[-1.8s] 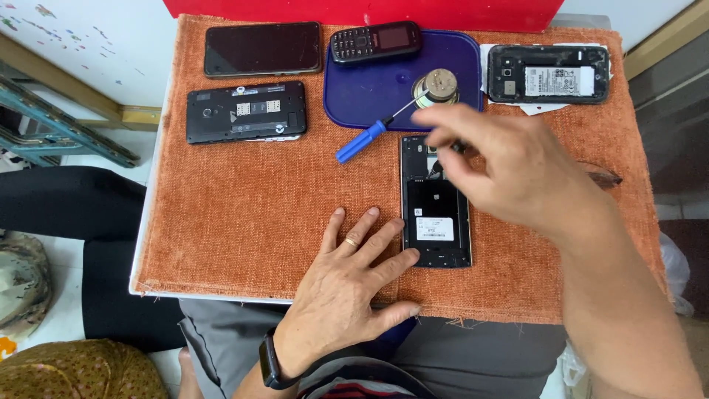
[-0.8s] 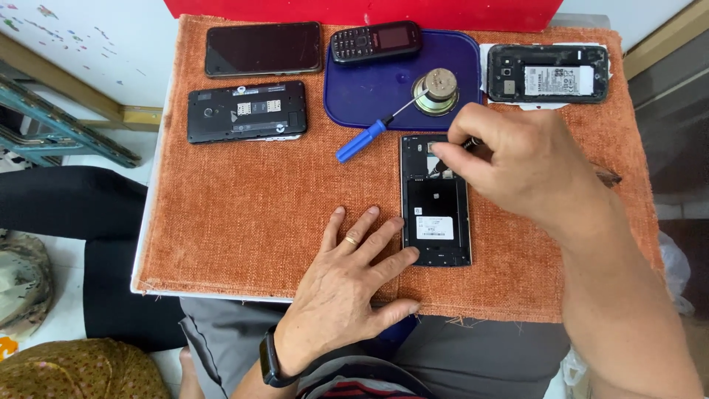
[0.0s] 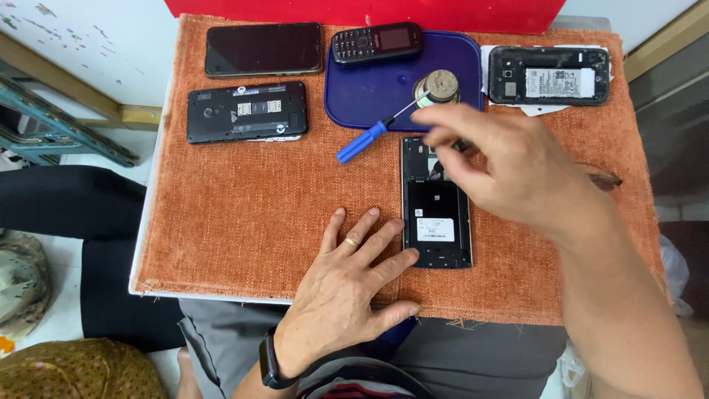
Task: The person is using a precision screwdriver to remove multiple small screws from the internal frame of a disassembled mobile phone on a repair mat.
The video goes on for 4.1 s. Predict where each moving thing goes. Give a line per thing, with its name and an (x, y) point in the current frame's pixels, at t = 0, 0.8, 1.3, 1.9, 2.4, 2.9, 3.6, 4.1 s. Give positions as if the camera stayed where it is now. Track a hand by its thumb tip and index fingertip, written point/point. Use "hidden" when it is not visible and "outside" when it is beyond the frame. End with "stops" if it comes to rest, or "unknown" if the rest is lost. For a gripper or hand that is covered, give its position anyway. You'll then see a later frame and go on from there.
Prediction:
left hand: (420, 308)/(415, 253) (423, 335)/(419, 264) (424, 341)/(418, 264) (421, 317)/(417, 265) (417, 306)/(414, 263) stops
right hand: (443, 147)/(418, 121) (452, 154)/(415, 126) (425, 170)/(427, 113) (442, 159)/(404, 133) (442, 141)/(465, 152) (449, 158)/(429, 139) (430, 145)/(432, 123) (446, 164)/(402, 130)

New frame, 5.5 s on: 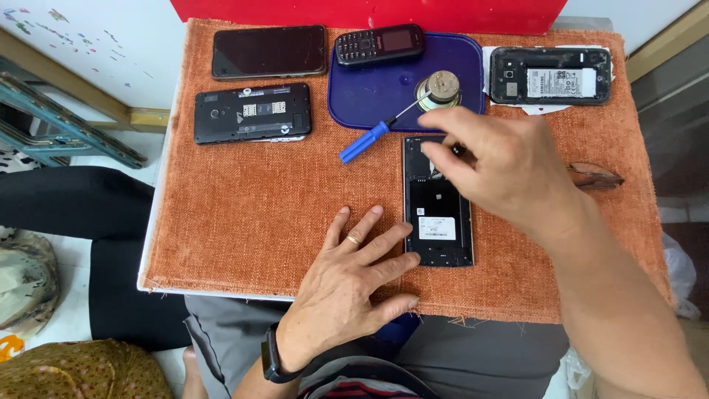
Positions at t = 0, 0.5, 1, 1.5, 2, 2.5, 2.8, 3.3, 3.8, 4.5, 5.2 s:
left hand: (418, 302)/(416, 259) (426, 320)/(417, 259) (422, 304)/(416, 253) stops
right hand: (428, 145)/(426, 125) (441, 147)/(414, 123) (441, 150)/(419, 130) (435, 141)/(452, 134) (440, 147)/(425, 139) (442, 148)/(414, 122) (446, 156)/(412, 123) (444, 150)/(423, 121) (445, 163)/(434, 104) (451, 162)/(433, 104) (438, 159)/(411, 124)

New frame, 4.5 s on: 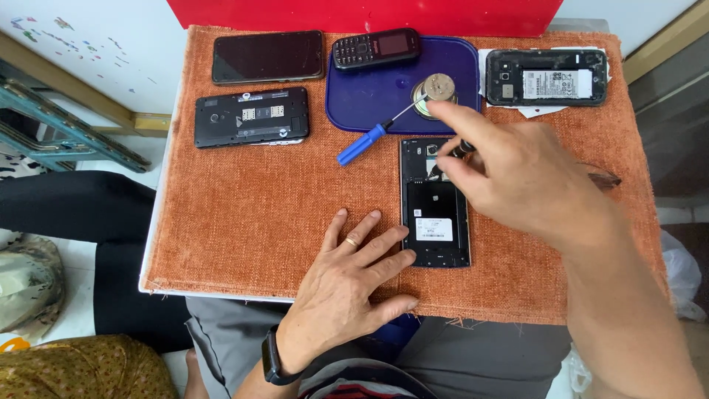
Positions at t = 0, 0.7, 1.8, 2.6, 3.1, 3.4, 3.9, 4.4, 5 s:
right hand: (446, 163)/(427, 106) (433, 161)/(405, 126) (429, 152)/(410, 136) (432, 148)/(424, 115) (434, 163)/(400, 128) (436, 142)/(418, 118) (435, 149)/(413, 126) (433, 139)/(429, 123) (427, 150)/(410, 135)

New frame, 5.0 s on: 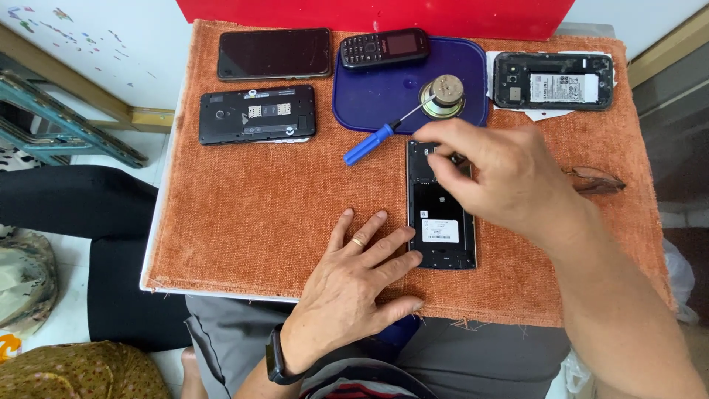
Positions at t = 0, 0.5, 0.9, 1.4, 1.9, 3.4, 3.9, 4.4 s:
left hand: (423, 305)/(419, 256) (424, 304)/(419, 257) (422, 304)/(419, 256) (429, 321)/(422, 259) (424, 306)/(419, 261) stops
right hand: (437, 150)/(421, 135) (439, 145)/(430, 115) (448, 156)/(422, 125) (436, 160)/(422, 122) (449, 151)/(435, 117) (445, 157)/(417, 118) (440, 152)/(428, 125) (448, 140)/(447, 104)

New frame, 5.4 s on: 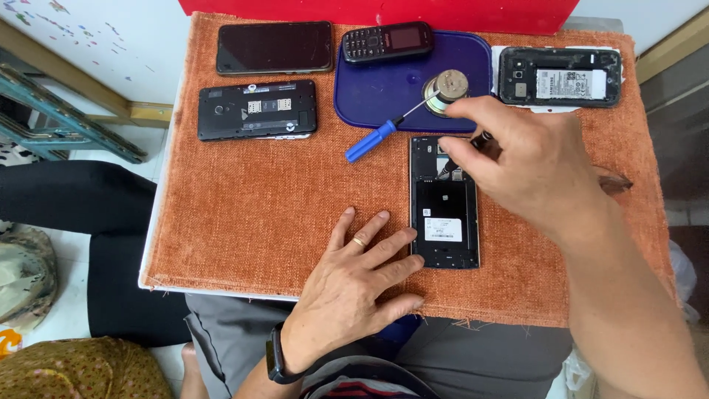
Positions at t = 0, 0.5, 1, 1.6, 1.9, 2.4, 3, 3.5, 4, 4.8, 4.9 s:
left hand: (424, 302)/(420, 261) (424, 302)/(421, 261) (426, 303)/(420, 261) (425, 302)/(420, 261) (424, 301)/(421, 260) (426, 302)/(421, 261) (426, 302)/(420, 260) (427, 308)/(426, 261) (430, 316)/(422, 260) (425, 301)/(422, 261) (425, 300)/(422, 261)
right hand: (447, 138)/(452, 110) (453, 145)/(431, 123) (446, 149)/(422, 132) (450, 161)/(417, 133) (458, 140)/(464, 150) (463, 152)/(468, 166) (455, 152)/(425, 124) (444, 155)/(420, 132) (448, 140)/(446, 118) (459, 144)/(456, 149) (455, 156)/(430, 135)

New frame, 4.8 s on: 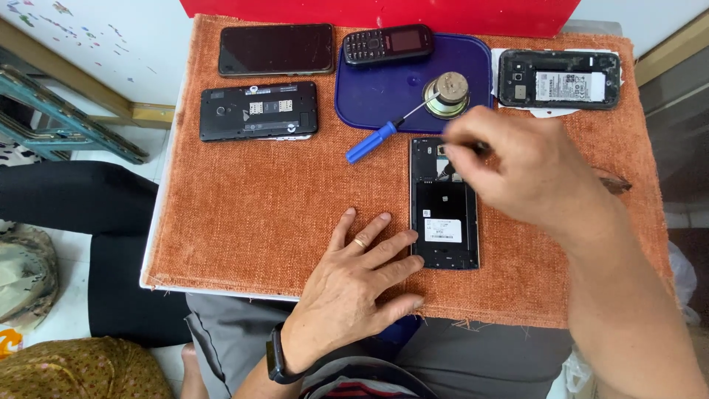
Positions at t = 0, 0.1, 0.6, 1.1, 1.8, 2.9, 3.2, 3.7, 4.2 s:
right hand: (457, 145)/(455, 150) (454, 157)/(429, 137) (440, 150)/(432, 123) (452, 141)/(429, 116) (459, 140)/(433, 124) (455, 151)/(426, 124) (458, 147)/(421, 118) (439, 143)/(426, 131) (450, 144)/(425, 118)

